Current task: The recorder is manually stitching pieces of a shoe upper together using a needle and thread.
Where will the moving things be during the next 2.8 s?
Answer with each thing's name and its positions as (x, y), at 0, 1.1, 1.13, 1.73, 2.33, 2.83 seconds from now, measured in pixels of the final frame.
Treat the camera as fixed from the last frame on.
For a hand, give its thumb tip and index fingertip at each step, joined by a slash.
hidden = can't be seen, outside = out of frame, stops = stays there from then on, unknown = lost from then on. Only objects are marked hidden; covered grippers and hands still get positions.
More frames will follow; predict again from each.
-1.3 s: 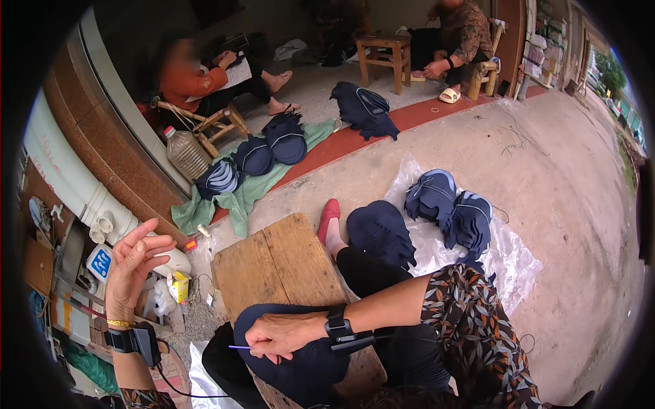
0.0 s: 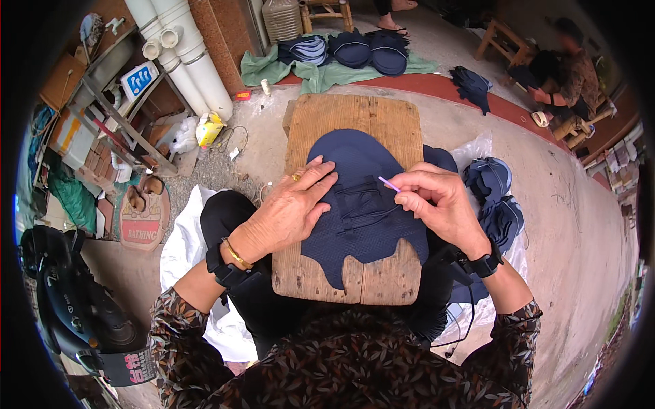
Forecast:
navy fabric shoe upper: (358, 204) (358, 190) (358, 190) (359, 190) (358, 192) hidden
purple threading needle: (390, 185) (379, 227) (379, 227) (371, 221) (368, 216) (368, 215)
left hand: (327, 211)/(333, 177) (347, 236)/(357, 186) (350, 237)/(356, 187) (355, 239)/(353, 186) (355, 236)/(352, 183) unknown
right hand: (402, 195)/(394, 183) (389, 241)/(389, 232) (389, 239)/(389, 231) (378, 236)/(382, 226) (382, 233)/(386, 219) (395, 237)/(393, 228)

